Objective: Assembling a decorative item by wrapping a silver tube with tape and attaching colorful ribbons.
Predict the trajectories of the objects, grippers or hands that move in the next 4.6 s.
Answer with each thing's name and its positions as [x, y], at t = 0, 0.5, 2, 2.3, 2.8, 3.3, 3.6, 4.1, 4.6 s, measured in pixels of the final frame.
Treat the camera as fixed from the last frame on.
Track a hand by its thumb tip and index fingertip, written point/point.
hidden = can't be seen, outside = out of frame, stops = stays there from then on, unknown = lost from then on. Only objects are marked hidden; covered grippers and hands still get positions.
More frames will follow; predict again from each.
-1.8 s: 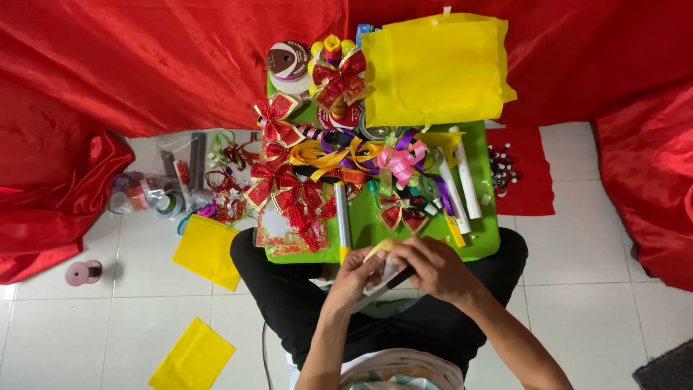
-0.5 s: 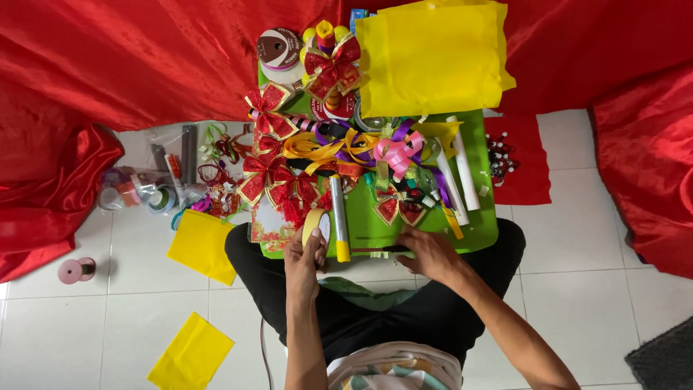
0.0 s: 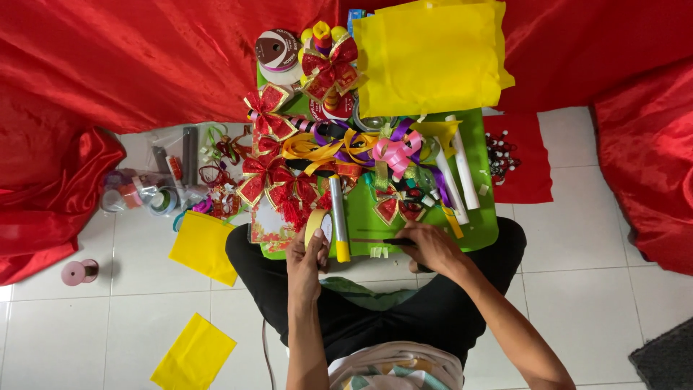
roll of yellowish masking tape: [318, 230] [322, 229] [374, 235] [372, 234] [372, 236] [371, 237] [372, 237] stops
black-handled knife: [394, 242] [445, 217] [398, 295] [396, 295] [398, 299] [400, 300] [407, 291] [397, 274] [397, 285]
left hand: [321, 228]/[325, 244] [325, 229]/[330, 243] [388, 261]/[381, 270] [386, 261]/[385, 268] [385, 263]/[385, 271] [388, 264]/[387, 271] [387, 266]/[391, 269] [387, 264]/[389, 272] [389, 266]/[390, 265]
right hand: [401, 247]/[397, 243] [436, 235]/[440, 233] [394, 262]/[397, 253] [393, 263]/[393, 255] [393, 266]/[393, 257] [391, 266]/[394, 256] [392, 268]/[397, 259] [399, 257]/[402, 259] [397, 264]/[400, 248]

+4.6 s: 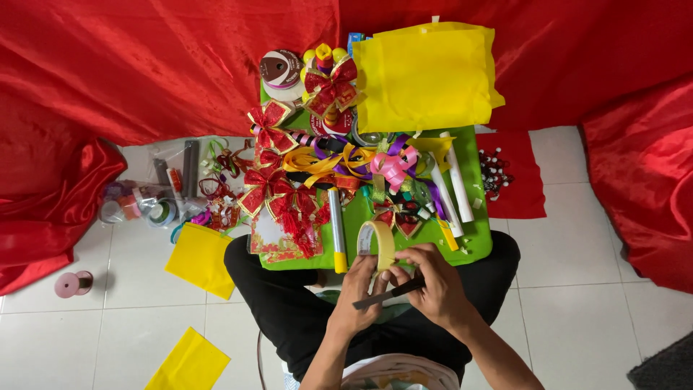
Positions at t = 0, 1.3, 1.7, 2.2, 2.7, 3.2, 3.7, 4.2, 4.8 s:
roll of yellowish masking tape: [376, 246] [380, 253] [379, 253] [370, 252] [374, 252] [373, 250] [392, 264] [392, 266] [328, 239]
black-handled knife: [395, 292] [385, 302] [393, 310] [402, 276] [393, 272] [429, 244] [410, 315] [401, 311] [391, 250]
left hand: [387, 273]/[388, 274] [388, 273]/[385, 281] [353, 275]/[400, 262] [360, 278]/[388, 271] [377, 262]/[377, 294] [374, 262]/[386, 278] [386, 260]/[381, 283] [384, 261]/[377, 283] [327, 236]/[335, 253]
right hand: [395, 271]/[398, 256] [400, 272]/[391, 268] [394, 305]/[386, 271] [411, 283]/[409, 269] [406, 278]/[402, 261] [437, 251]/[438, 238] [404, 273]/[392, 267] [400, 280]/[388, 268] [396, 275]/[401, 271]

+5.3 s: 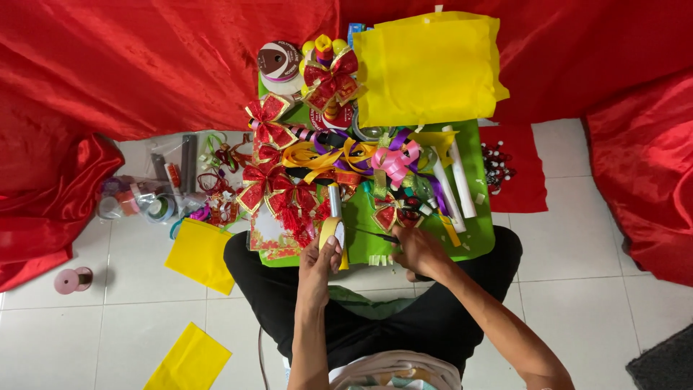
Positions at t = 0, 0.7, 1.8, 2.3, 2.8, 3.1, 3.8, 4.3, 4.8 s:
roll of yellowish masking tape: [331, 236] [353, 221] [365, 219] stops
black-handled knife: [388, 238] [486, 192] [467, 174] stops
silver tube with yellow ends: [337, 218] [337, 218] [337, 218] [329, 232] [297, 232] [246, 237] [220, 236] [252, 231] [291, 230]
red-orange ribbon with gold print: [344, 178] [344, 178] [344, 178] [344, 178] [344, 178] [344, 178] [369, 134] stops
purple ribbon: [344, 157] [344, 157] [344, 157] [344, 157] [344, 157] [344, 157] [327, 145] stops
left hand: [333, 236]/[339, 253] [370, 234]/[366, 228] [336, 227]/[325, 222] [334, 227]/[331, 219] [327, 234]/[321, 226] [296, 230]/[290, 222] [293, 230]/[288, 223] [295, 232]/[293, 225] [301, 231]/[302, 224]
right hand: [392, 259]/[394, 248] [485, 184]/[475, 190] [454, 190]/[461, 185] [392, 259]/[393, 249] [338, 267]/[338, 248] [349, 197]/[350, 184] [368, 143]/[382, 131] [387, 202]/[391, 188] [408, 190]/[406, 188]

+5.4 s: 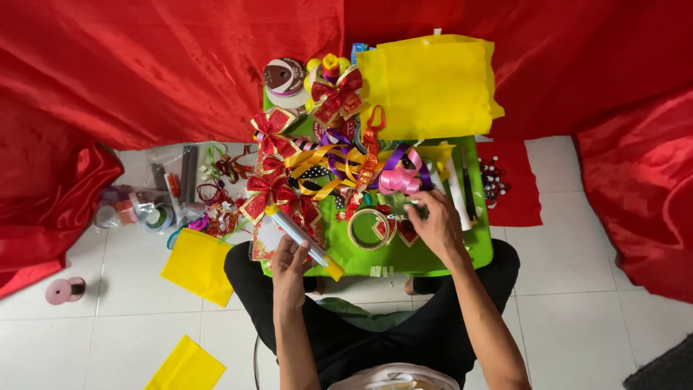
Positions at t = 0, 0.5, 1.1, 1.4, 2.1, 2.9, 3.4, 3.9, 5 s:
black polka-dot ribbon: [314, 173] [314, 173] [314, 173] [314, 173] [314, 173] [314, 173] [316, 177] [349, 203] [332, 213]
small red and white ornament: [351, 205] [351, 205] [379, 185] [370, 198] [366, 198] hidden hidden hidden hidden
left hand: [307, 242]/[306, 234] [308, 241]/[308, 234] [309, 242]/[309, 235] [313, 243]/[312, 236] [313, 241]/[312, 234] [313, 242]/[311, 234] [309, 242]/[309, 236] [311, 244]/[310, 236] [297, 252]/[302, 234]
right hand: [409, 208]/[412, 201] [372, 201]/[352, 192] [415, 186]/[405, 168] [376, 201]/[370, 196] [363, 196]/[357, 190] [352, 198]/[349, 198] [338, 199]/[340, 196] [374, 201]/[363, 194] [348, 153]/[356, 150]

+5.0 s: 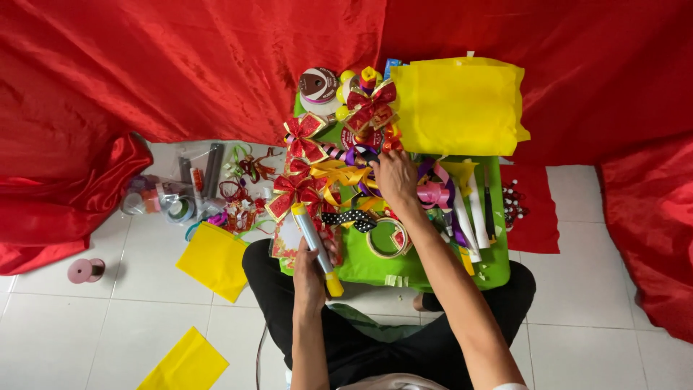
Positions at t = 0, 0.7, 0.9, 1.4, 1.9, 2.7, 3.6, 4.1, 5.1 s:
silver tube with yellow ends: [316, 248] [315, 251] [316, 250] [324, 249] [364, 254] [374, 263] [378, 267] [378, 268] [374, 272]
short black ribbon with white dots: [366, 158] [365, 162] [365, 161] [407, 181] [410, 294] [416, 289] [422, 288] [423, 288] [420, 299]
left hand: [319, 251]/[324, 235] [319, 253]/[326, 234] [320, 254]/[327, 234] [327, 254]/[330, 234] [366, 266]/[366, 245] [385, 273]/[373, 253] [397, 291]/[377, 260] [399, 294]/[377, 260] [395, 299]/[375, 254]
right hand: [372, 162]/[380, 159] [374, 170]/[374, 163] [377, 167]/[374, 162] [411, 187]/[408, 183] [395, 297]/[395, 292] [397, 295]/[399, 284] [403, 294]/[405, 287] [405, 295]/[407, 287] [433, 308]/[417, 295]

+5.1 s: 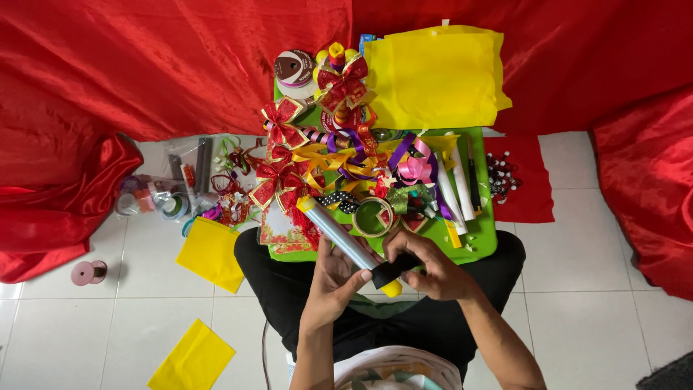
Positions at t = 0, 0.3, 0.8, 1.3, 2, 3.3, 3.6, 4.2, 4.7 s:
silver tube with yellow ends: [349, 246] [342, 243] [324, 240] [323, 242] [332, 240] [327, 265] [338, 252] [345, 232] [347, 237]
short black ribbon with white dots: [394, 269] [382, 266] [372, 256] [377, 259] [381, 255] [384, 288] [388, 281] [380, 256] [403, 254]
left hand: [370, 271]/[349, 228] [363, 263]/[341, 224] [354, 248]/[321, 220] [355, 250]/[320, 220] [364, 253]/[331, 217] [364, 274]/[373, 267] [370, 279]/[369, 248] [373, 254]/[369, 237] [375, 258]/[370, 241]
right hand: [405, 275]/[393, 265] [386, 280]/[385, 263] [380, 268]/[388, 262] [388, 277]/[386, 265] [387, 254]/[393, 251] [385, 303]/[403, 284] [397, 282]/[393, 273] [385, 281]/[390, 255] [414, 253]/[409, 248]

